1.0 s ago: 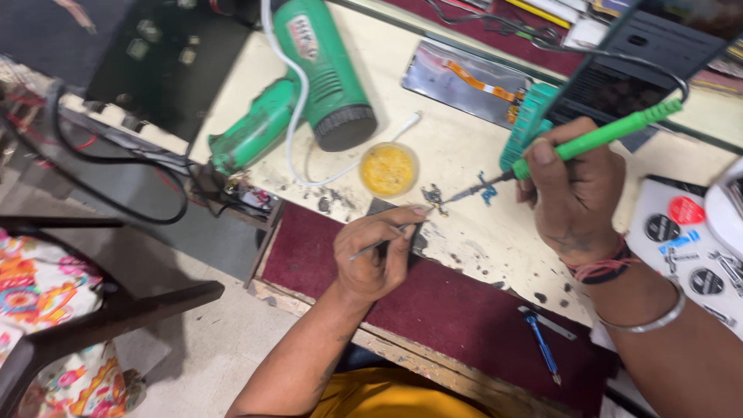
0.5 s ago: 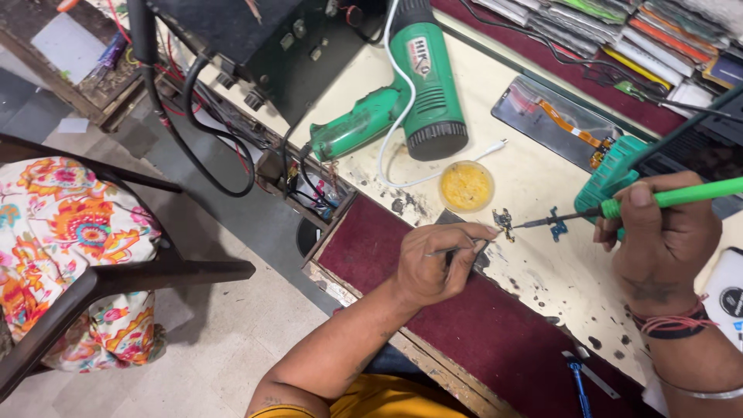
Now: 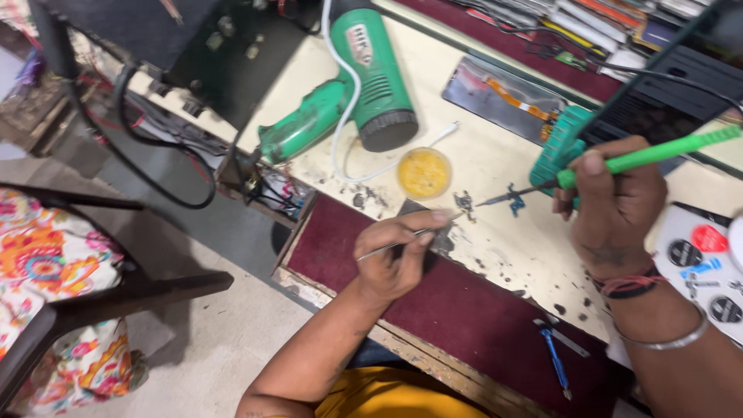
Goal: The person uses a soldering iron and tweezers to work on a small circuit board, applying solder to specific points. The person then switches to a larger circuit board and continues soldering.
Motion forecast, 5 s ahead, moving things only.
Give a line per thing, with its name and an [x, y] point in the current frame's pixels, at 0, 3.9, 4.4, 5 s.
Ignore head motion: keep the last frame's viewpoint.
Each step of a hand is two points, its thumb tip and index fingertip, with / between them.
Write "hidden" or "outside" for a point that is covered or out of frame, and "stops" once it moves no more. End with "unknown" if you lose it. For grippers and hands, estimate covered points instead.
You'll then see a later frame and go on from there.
green soldering iron: [615, 165] [572, 172] [576, 168] [594, 160]
metal tweezers: [404, 238] [407, 259] stops
right hand: [594, 156]/[587, 172] [552, 172]/[543, 184] [560, 163]/[551, 178] [585, 152]/[568, 169]

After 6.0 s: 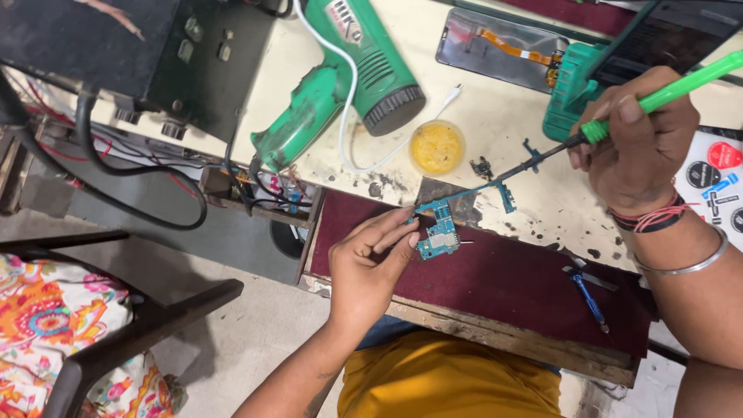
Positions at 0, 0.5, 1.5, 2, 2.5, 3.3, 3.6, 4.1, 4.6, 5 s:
green soldering iron: [621, 117] [632, 118] [658, 110] [656, 109] [653, 112] [649, 113] [650, 109] [649, 111] [651, 111] [627, 115]
metal tweezers: [463, 243] [463, 243] hidden hidden [444, 243] [393, 268] [373, 194] [394, 167] [417, 216] [398, 218]
large blue circuit board: [445, 218] [473, 211] [496, 187] [490, 186] [490, 186] [490, 186] [490, 186] [490, 186] [478, 180] [459, 177]
small dark circuit board: [482, 170] [482, 170] [474, 153] stops
left hand: [416, 238]/[409, 209] [459, 258]/[437, 205] [498, 230]/[447, 208] [497, 225]/[458, 192] [463, 252]/[446, 238] [412, 265]/[410, 247] [381, 190]/[381, 188] [411, 158]/[413, 153] [434, 197]/[436, 193] [417, 207]/[413, 205]
right hand: [630, 102]/[618, 119] [643, 104]/[624, 117] [651, 111]/[616, 124] [643, 108]/[617, 122] [637, 110]/[616, 121] [632, 112]/[610, 125] [633, 111]/[611, 124] [633, 110]/[611, 123] [634, 107]/[615, 119] [606, 112]/[593, 125]

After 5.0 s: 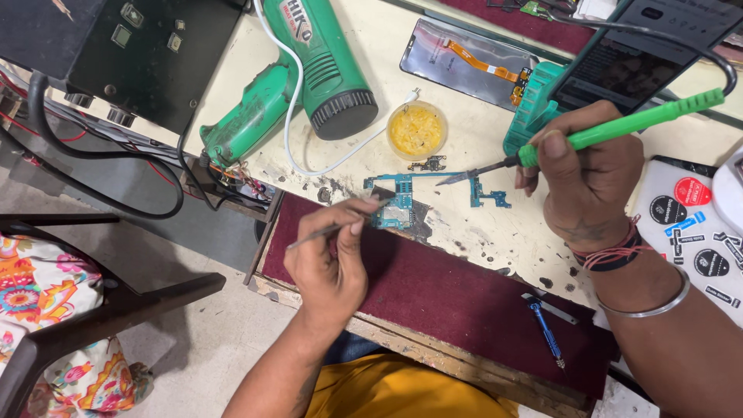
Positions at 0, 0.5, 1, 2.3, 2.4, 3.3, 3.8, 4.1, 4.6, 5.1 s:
green soldering iron: [577, 139] [554, 146] [570, 147] [537, 198] [532, 199] [521, 209] [510, 206] stops
metal tweezers: [334, 225] [335, 251] [340, 232] [349, 230] [349, 231] [349, 247] [346, 239] stops
large blue circuit board: [404, 189] [404, 188] [417, 187] [396, 170] stops
left hand: [358, 216]/[354, 214] [356, 244]/[353, 240] [363, 221]/[359, 217] [373, 200]/[362, 206] [372, 200]/[364, 206] [377, 204]/[367, 217] stops
right hand: [554, 134]/[546, 147] [512, 154]/[518, 150] [538, 143]/[537, 152] [494, 187]/[503, 179] [493, 186]/[496, 184] [484, 197]/[484, 186] [473, 194]/[479, 192] [470, 190]/[477, 187] stops

